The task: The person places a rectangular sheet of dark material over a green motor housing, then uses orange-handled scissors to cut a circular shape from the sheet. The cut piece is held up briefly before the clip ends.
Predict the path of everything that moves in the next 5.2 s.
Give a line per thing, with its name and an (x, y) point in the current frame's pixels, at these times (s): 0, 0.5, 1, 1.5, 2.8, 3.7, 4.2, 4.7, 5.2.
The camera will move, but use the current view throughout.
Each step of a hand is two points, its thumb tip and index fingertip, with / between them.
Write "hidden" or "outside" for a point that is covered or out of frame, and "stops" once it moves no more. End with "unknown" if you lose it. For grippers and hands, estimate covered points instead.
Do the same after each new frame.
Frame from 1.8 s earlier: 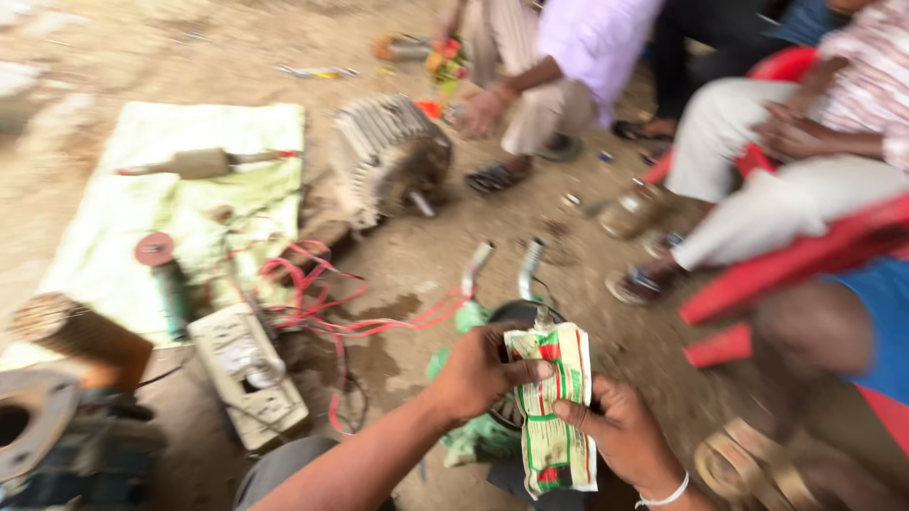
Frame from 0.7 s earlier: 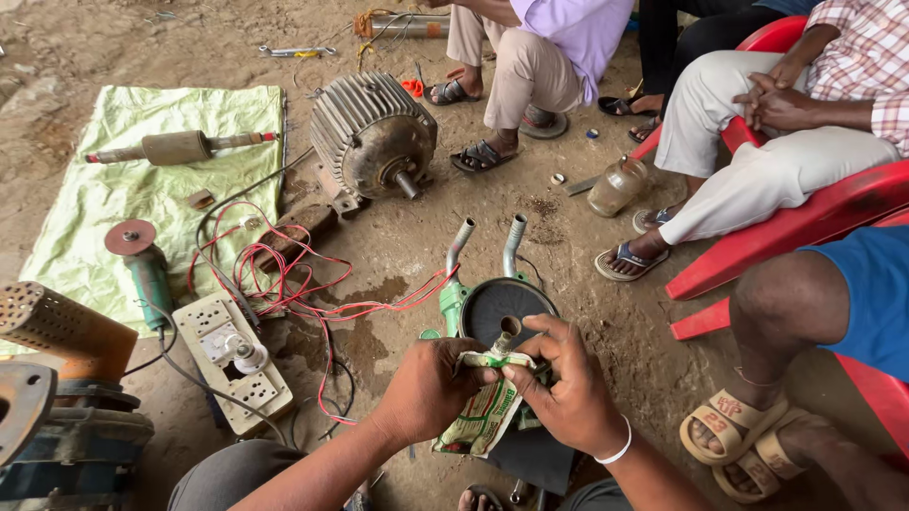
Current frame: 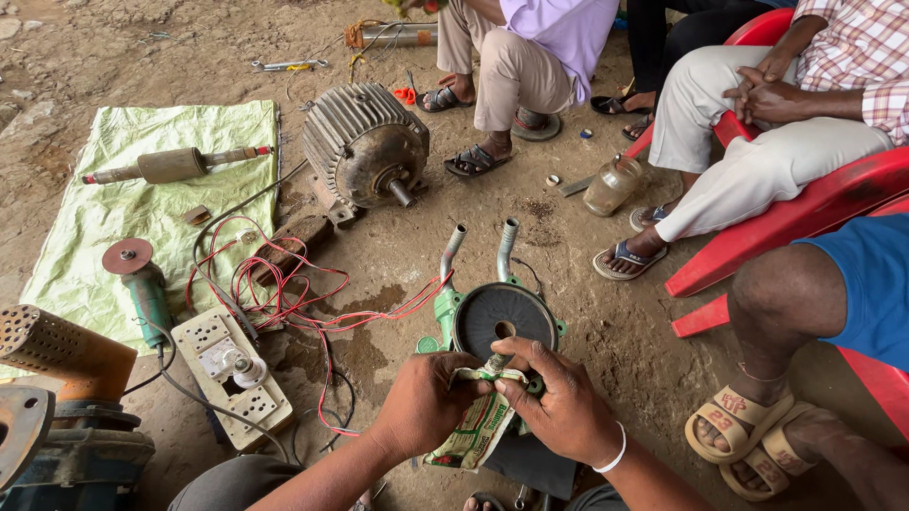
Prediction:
green and white adhesive tube: (477, 414) (476, 429) (484, 434) (691, 410) (539, 466) stops
left hand: (486, 391)/(475, 375) (489, 389)/(479, 377) (487, 377)/(485, 382) (380, 329)/(373, 292) (398, 284)/(396, 256) (406, 287)/(404, 259) (408, 289)/(409, 259) (418, 294)/(421, 257) (414, 292)/(416, 257)
right hand: (501, 384)/(500, 343) (500, 386)/(496, 347) (502, 386)/(486, 367) (727, 391)/(769, 342) (507, 320)/(486, 282) (495, 340)/(444, 331) (530, 380)/(500, 335) (519, 455)/(528, 367) (451, 442)/(466, 361)

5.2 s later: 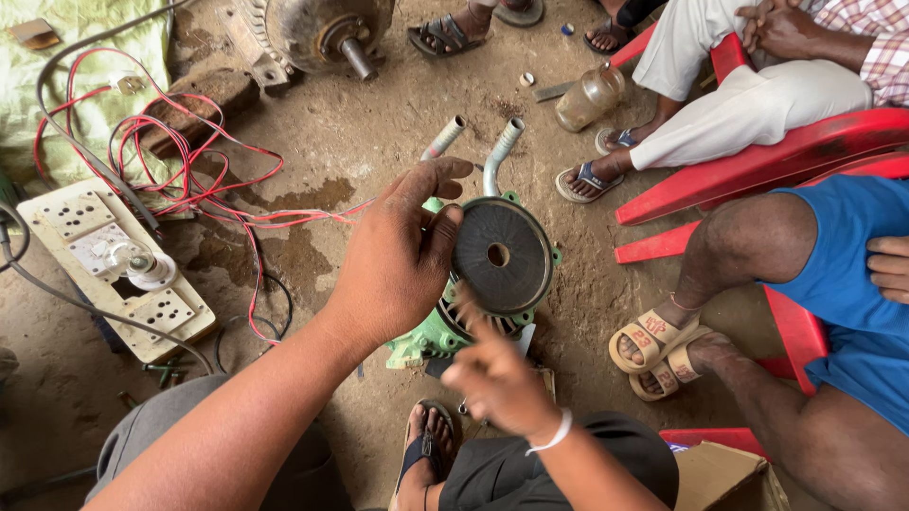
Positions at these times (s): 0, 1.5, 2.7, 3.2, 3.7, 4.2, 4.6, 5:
right hand: (451, 376)/(463, 287) (520, 229)/(499, 206) (592, 250)/(573, 212) (588, 297)/(569, 248) (545, 344)/(511, 305) (495, 337)/(493, 266) (558, 331)/(550, 247) (551, 358)/(546, 276)

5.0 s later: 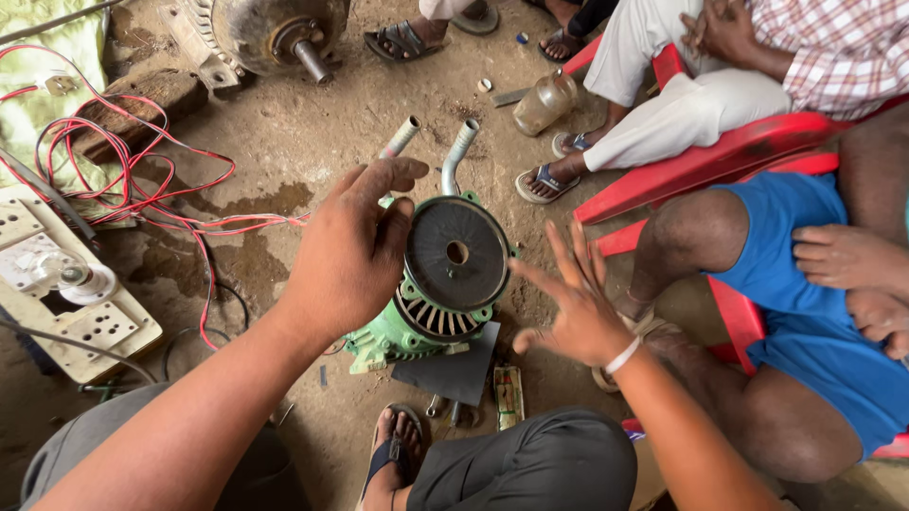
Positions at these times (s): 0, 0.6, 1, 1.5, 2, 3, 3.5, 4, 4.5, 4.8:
left hand: (403, 206)/(416, 172) (402, 206)/(414, 173) (392, 205)/(404, 167) (390, 207)/(402, 166) (400, 211)/(399, 160) (393, 221)/(404, 180) (399, 224)/(410, 180) (397, 224)/(404, 178) (392, 225)/(396, 175) (399, 223)/(405, 174)
right hand: (517, 351)/(509, 272) (432, 382)/(453, 296) (469, 385)/(473, 301) (415, 303)/(411, 237) (495, 282)/(507, 227) (543, 252)/(496, 226) (536, 298)/(496, 258) (443, 341)/(424, 290) (465, 244)/(467, 199) (511, 319)/(503, 271)

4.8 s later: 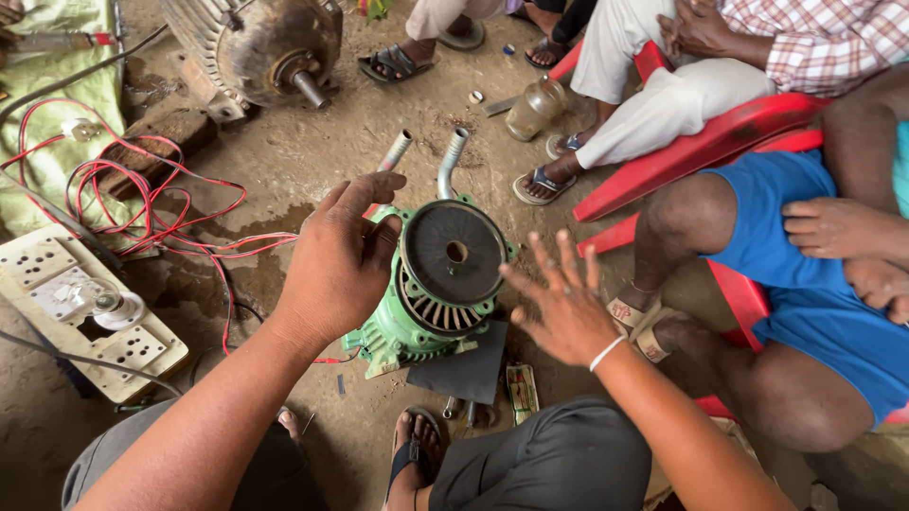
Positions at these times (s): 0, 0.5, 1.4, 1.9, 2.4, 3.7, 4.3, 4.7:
dark rectangular gasket sheet: (462, 366) (462, 366) (452, 367) (607, 228) (470, 228) (450, 244) stops
left hand: (393, 226)/(395, 181) (393, 229)/(398, 188) (216, 279)/(202, 244) (483, 248)/(488, 187) (433, 213)/(438, 175) (436, 273)/(412, 193) (435, 275)/(408, 196) (433, 276)/(405, 196)
right hand: (512, 316)/(502, 271) (492, 344)/(483, 287) (517, 367)/(524, 346) (664, 268)/(732, 239) (527, 246)/(541, 215) (485, 267)/(505, 234) stops

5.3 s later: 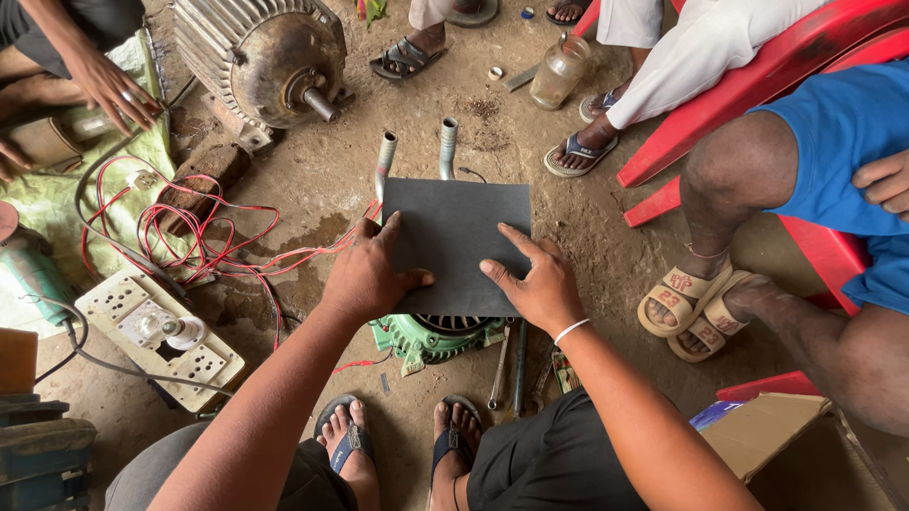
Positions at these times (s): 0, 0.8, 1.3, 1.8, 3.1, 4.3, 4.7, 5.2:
dark rectangular gasket sheet: (454, 248) (455, 253) (457, 252) (457, 254) (472, 244) (466, 249) (467, 246) (475, 242)
left hand: (430, 282)/(393, 212) (435, 305)/(401, 226) (437, 306)/(421, 245) (452, 307)/(461, 206) (489, 278)/(509, 212) (468, 302)/(512, 209) (474, 292)/(510, 203) (501, 253)/(503, 189)
right hand: (479, 267)/(502, 225) (470, 305)/(506, 226) (469, 308)/(508, 225) (470, 308)/(507, 223) (480, 345)/(487, 278) (492, 283)/(515, 235) (495, 276)/(515, 223) (493, 312)/(504, 263)

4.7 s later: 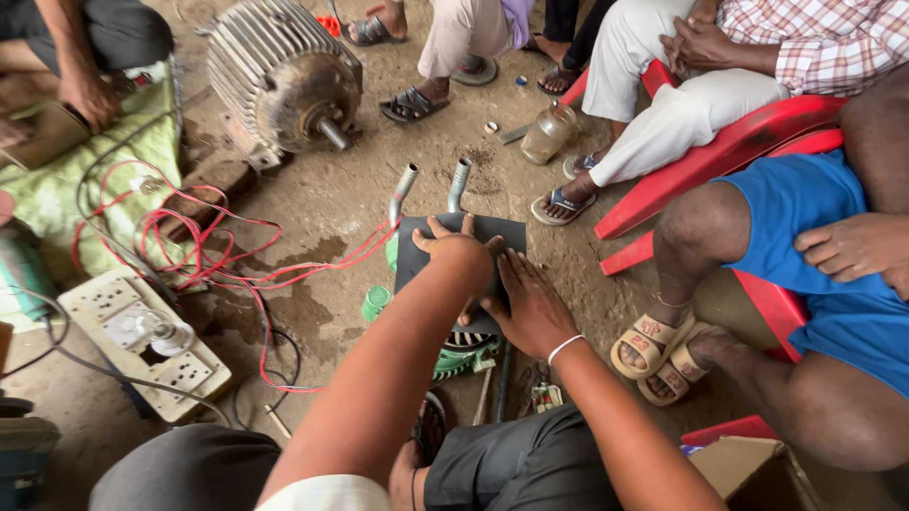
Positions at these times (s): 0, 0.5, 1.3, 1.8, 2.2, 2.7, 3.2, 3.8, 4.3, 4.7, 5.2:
dark rectangular gasket sheet: (460, 275) (466, 273) (473, 277) (473, 280) (472, 273) (481, 273) (485, 274) (483, 268) (481, 271) (477, 272) (473, 272)
left hand: (464, 320)/(501, 241) (489, 286)/(495, 228) (498, 306)/(502, 225) (489, 298)/(499, 218) (469, 312)/(488, 208) (477, 316)/(485, 210) (473, 315)/(464, 243) (477, 302)/(456, 247) (481, 304)/(464, 252) (461, 300)/(456, 258) (440, 290)/(430, 245)
right hand: (485, 306)/(507, 258) (481, 340)/(493, 294) (485, 301)/(481, 236) (484, 325)/(478, 227) (486, 324)/(476, 218) (498, 325)/(481, 222) (496, 327)/(480, 221) (494, 319)/(474, 219) (494, 324)/(476, 220) (490, 325)/(475, 222) (485, 322)/(464, 223)

